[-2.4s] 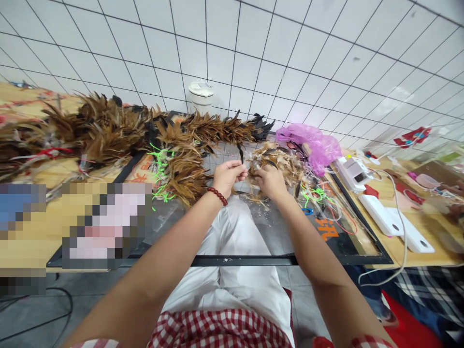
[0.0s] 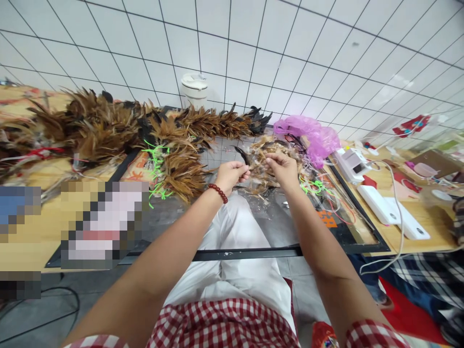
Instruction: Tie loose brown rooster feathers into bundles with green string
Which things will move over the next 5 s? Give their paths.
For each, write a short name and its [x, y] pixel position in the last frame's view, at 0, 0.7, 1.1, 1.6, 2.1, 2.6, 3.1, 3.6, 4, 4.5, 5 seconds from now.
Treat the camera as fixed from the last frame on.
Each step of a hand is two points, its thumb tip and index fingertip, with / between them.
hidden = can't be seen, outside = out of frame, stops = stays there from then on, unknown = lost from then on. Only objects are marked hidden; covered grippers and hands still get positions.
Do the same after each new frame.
small bunch of brown and dark rooster feathers: [244, 159] [229, 151] [231, 152] [235, 152] [248, 161] [239, 155] [240, 155] [247, 161] [250, 162] [253, 160] [243, 155]
left hand: [251, 168]/[249, 169] [240, 155]/[236, 159] [239, 156]/[236, 160] [240, 159]/[239, 160] [254, 170]/[252, 171] [247, 164]/[246, 167] [247, 163]/[246, 166] [256, 169]/[253, 172] [257, 172]/[254, 175] [259, 172]/[257, 175] [247, 160]/[246, 165]
right hand: [265, 161]/[263, 157] [258, 170]/[256, 171] [282, 157]/[284, 151] [273, 168]/[266, 167] [260, 169]/[256, 169] [280, 161]/[274, 158] [260, 166]/[257, 168] [254, 164]/[257, 165] [255, 162]/[255, 164] [253, 163]/[258, 171] [264, 167]/[263, 167]

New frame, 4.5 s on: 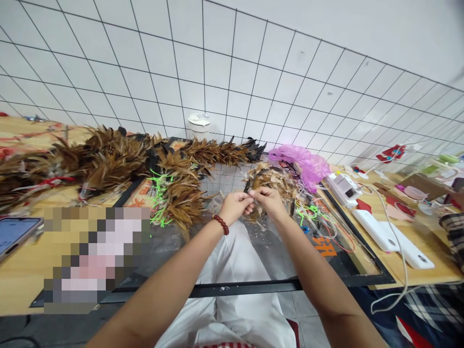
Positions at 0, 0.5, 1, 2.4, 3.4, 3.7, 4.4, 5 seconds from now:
small bunch of brown and dark rooster feathers: [250, 189] [241, 183] [248, 191] [241, 184] [242, 186] [233, 178] [249, 191] [236, 179]
left hand: [256, 199]/[254, 203] [245, 188]/[244, 192] [249, 194]/[249, 196] [243, 192]/[246, 195] [244, 191]/[244, 194] [237, 185]/[238, 187] [254, 199]/[251, 203] [243, 185]/[242, 189]
right hand: [250, 192]/[255, 198] [261, 194]/[260, 193] [252, 198]/[250, 198] [262, 192]/[257, 193] [261, 191]/[257, 190] [261, 189]/[258, 178] [255, 195]/[251, 196] [257, 190]/[255, 191]

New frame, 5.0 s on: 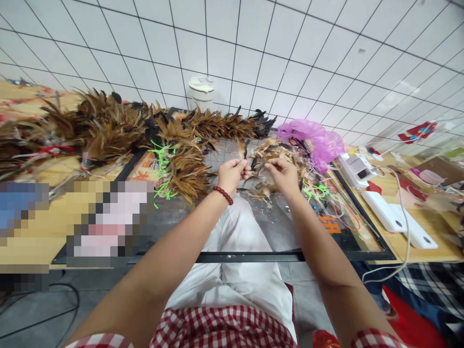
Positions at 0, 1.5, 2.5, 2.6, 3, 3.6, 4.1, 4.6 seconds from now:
small bunch of brown and dark rooster feathers: [242, 153] [257, 166] [249, 154] [256, 157] [246, 154] [258, 162] [238, 150] [235, 150]
left hand: [250, 159]/[249, 164] [257, 171]/[258, 174] [255, 163]/[254, 166] [259, 166]/[257, 168] [254, 163]/[252, 165] [262, 173]/[261, 176] [247, 160]/[247, 163] [243, 160]/[244, 162]
right hand: [265, 165]/[262, 166] [258, 168]/[260, 172] [266, 165]/[269, 168] [263, 167]/[266, 170] [263, 174]/[262, 160] [260, 166]/[262, 169] [272, 181]/[264, 180] [289, 161]/[286, 158]

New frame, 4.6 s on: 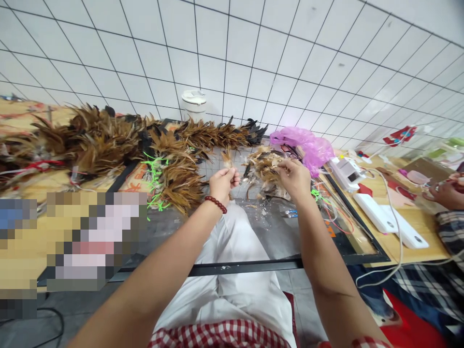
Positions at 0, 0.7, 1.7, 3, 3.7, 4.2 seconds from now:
small bunch of brown and dark rooster feathers: [228, 159] [236, 162] [249, 172] [231, 162] stops
left hand: [236, 169]/[237, 171] [243, 173]/[244, 175] [254, 183]/[252, 186] [241, 170]/[239, 174] stops
right hand: [280, 168]/[277, 165] [267, 178]/[263, 181] [257, 179]/[248, 179] [271, 169]/[268, 169] [264, 181]/[262, 181] [277, 182]/[272, 181]

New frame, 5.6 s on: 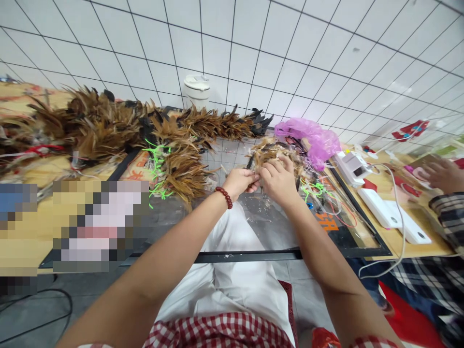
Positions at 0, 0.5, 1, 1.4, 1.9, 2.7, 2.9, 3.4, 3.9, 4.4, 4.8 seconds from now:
small bunch of brown and dark rooster feathers: [257, 163] [245, 152] [253, 158] [257, 163] [253, 158] [263, 161] [263, 160] [262, 169] [254, 162] [257, 164] [265, 168]
left hand: [262, 176]/[260, 181] [250, 164]/[250, 167] [256, 167]/[255, 170] [259, 173]/[258, 177] [252, 169]/[252, 174] [261, 174]/[261, 177] [265, 174]/[263, 178] [267, 181]/[266, 188] [253, 164]/[255, 165] [259, 169]/[259, 171] [267, 181]/[266, 187]
right hand: [263, 173]/[258, 173] [263, 179]/[266, 179] [265, 167]/[269, 172] [260, 170]/[265, 171] [261, 193]/[260, 195] [277, 164]/[277, 158] [268, 171]/[267, 170] [262, 174]/[265, 181] [263, 172]/[264, 174] [258, 173]/[263, 168] [266, 173]/[274, 181]

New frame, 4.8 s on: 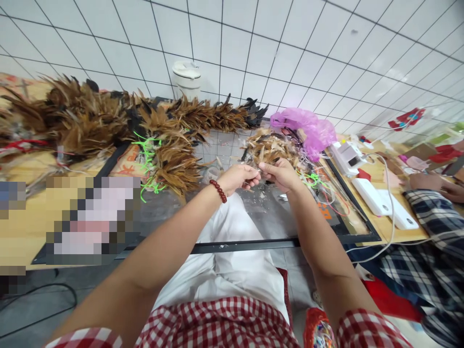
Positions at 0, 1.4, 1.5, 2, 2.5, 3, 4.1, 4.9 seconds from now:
small bunch of brown and dark rooster feathers: [258, 160] [244, 150] [247, 152] [251, 156] [253, 157] [234, 140] [239, 148] [246, 153]
left hand: [261, 174]/[259, 179] [248, 154]/[248, 161] [251, 158]/[250, 164] [252, 167]/[252, 170] [253, 166]/[253, 170] [240, 152]/[240, 156] [244, 157]/[246, 161] [246, 164]/[247, 168]
right hand: [259, 166]/[267, 173] [258, 160]/[260, 163] [258, 160]/[260, 162] [261, 157]/[263, 158] [255, 162]/[257, 165] [274, 171]/[265, 172] [257, 161]/[253, 161] [265, 160]/[262, 161]

